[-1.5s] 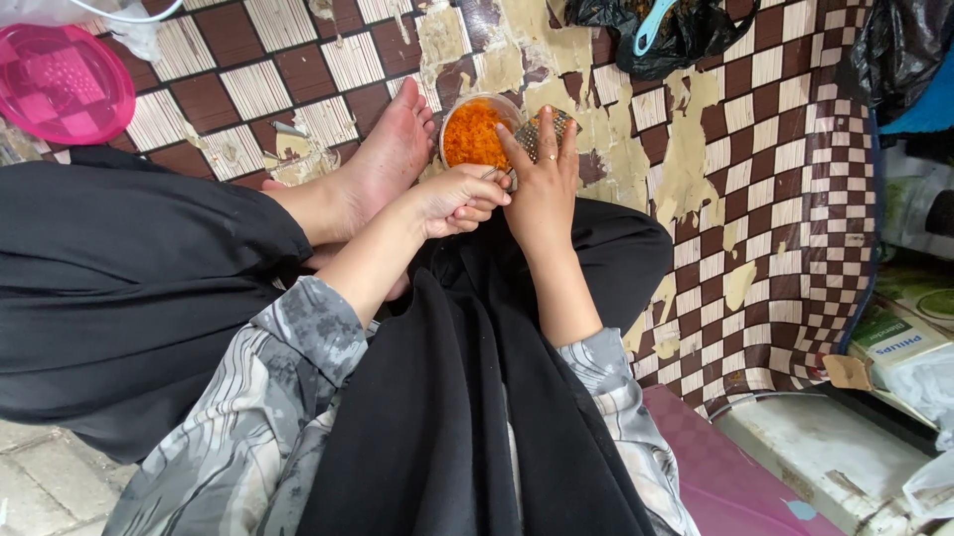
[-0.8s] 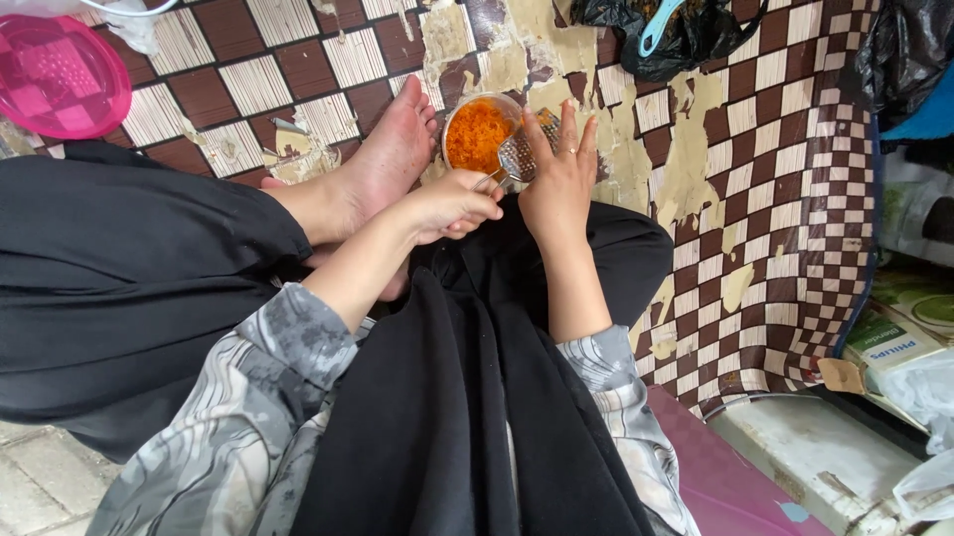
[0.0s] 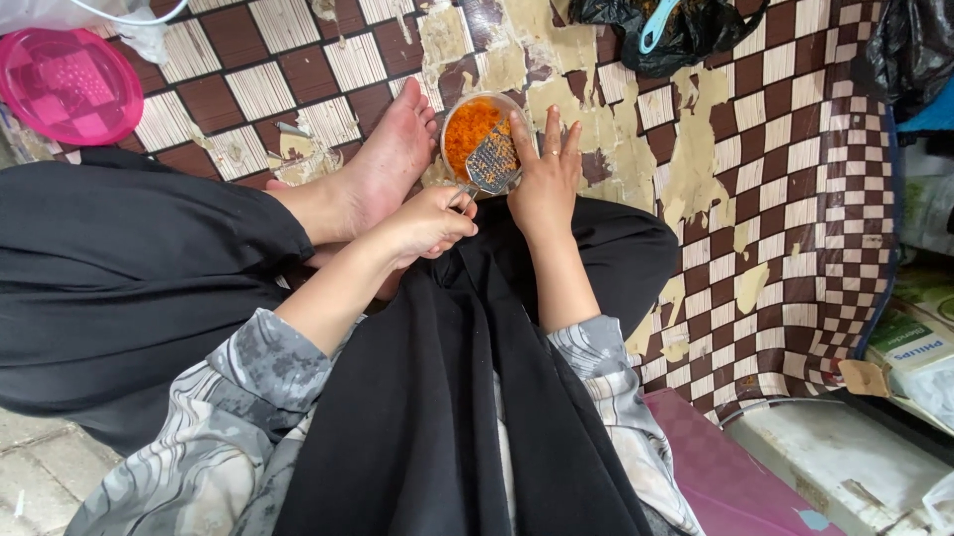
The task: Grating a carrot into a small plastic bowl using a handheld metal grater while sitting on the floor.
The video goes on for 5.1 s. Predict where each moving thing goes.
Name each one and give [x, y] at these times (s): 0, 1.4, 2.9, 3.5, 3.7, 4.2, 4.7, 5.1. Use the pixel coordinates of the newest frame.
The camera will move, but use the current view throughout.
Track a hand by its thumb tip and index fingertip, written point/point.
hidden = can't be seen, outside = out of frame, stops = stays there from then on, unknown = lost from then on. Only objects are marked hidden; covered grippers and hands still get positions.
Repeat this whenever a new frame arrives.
small handheld metal grater: [496, 158] [497, 164] [484, 161] [489, 164] [485, 171] [478, 167] [485, 153] [494, 153]
left hand: [472, 234]/[476, 219] [482, 225]/[480, 210] [470, 233]/[472, 224] [462, 204]/[469, 227] [453, 208]/[460, 231] [422, 132]/[423, 136] [459, 215]/[445, 206] [468, 212]/[461, 205]
right hand: [541, 192]/[515, 115] [524, 199]/[484, 144] [553, 178]/[506, 135] [555, 201]/[509, 130] [547, 194]/[506, 123] [562, 189]/[528, 126] [555, 197]/[518, 130] [553, 202]/[516, 134]

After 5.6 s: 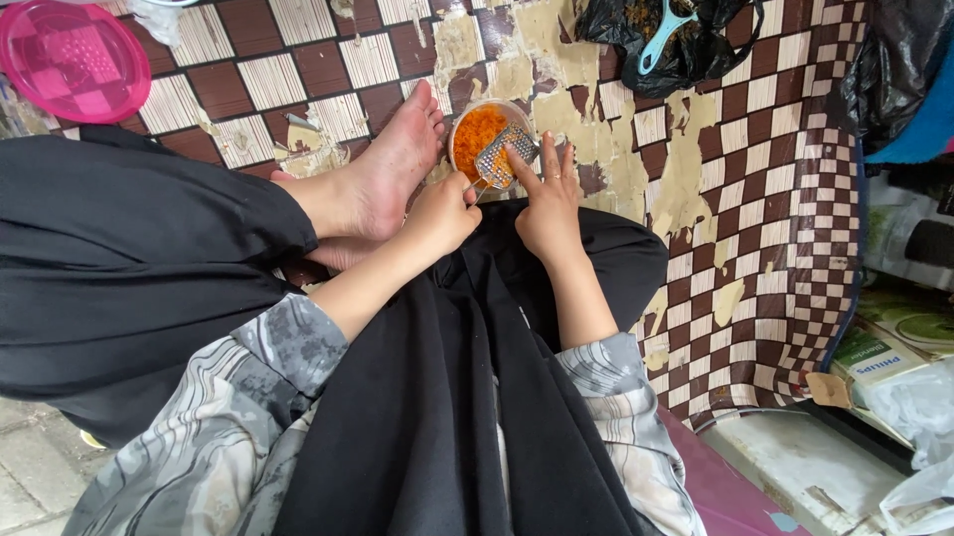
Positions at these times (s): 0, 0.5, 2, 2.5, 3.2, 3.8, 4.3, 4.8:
small handheld metal grater: [504, 156] [506, 156] [506, 181] [502, 175] [510, 175] [507, 183] [502, 165] [504, 163]
left hand: [475, 210]/[470, 203] [480, 208]/[474, 201] [466, 231]/[466, 224] [463, 222]/[463, 216] [461, 226]/[463, 217] [458, 228]/[460, 218] [467, 214]/[461, 210] [470, 216]/[466, 209]
right hand: [543, 211]/[507, 147] [535, 217]/[498, 157] [557, 177]/[506, 113] [548, 173]/[499, 127] [564, 185]/[524, 123] [555, 164]/[512, 109] [565, 204]/[519, 147] [563, 204]/[528, 132]

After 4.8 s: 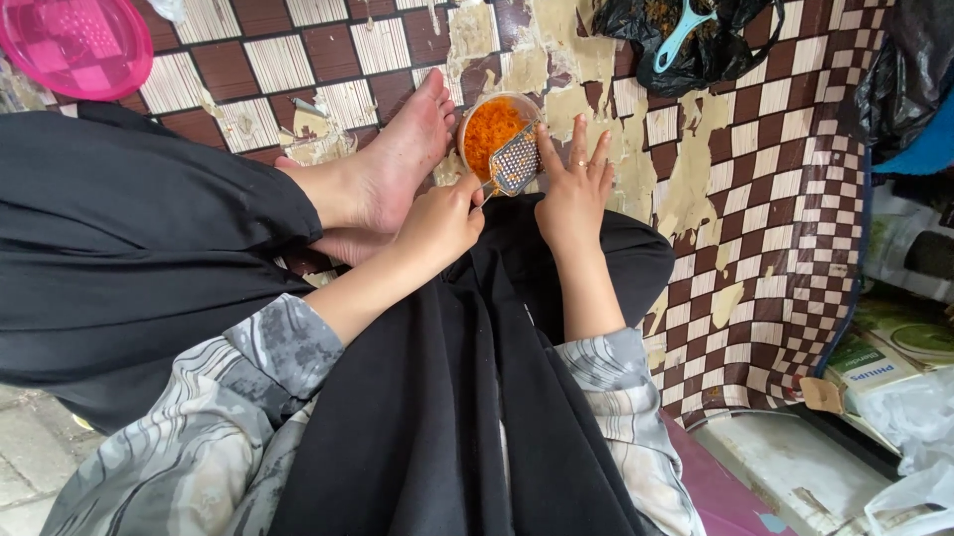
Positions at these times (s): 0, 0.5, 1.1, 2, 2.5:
small handheld metal grater: [516, 159] [523, 156] [541, 143] [518, 158] [515, 150]
left hand: [479, 212]/[475, 204] [483, 208]/[480, 199] [498, 194]/[493, 186] [494, 187]/[489, 200] [481, 197]/[485, 213]
right hand: [573, 203]/[541, 127] [553, 217]/[510, 146] [554, 219]/[513, 162] [576, 198]/[540, 125] [566, 196]/[534, 134]

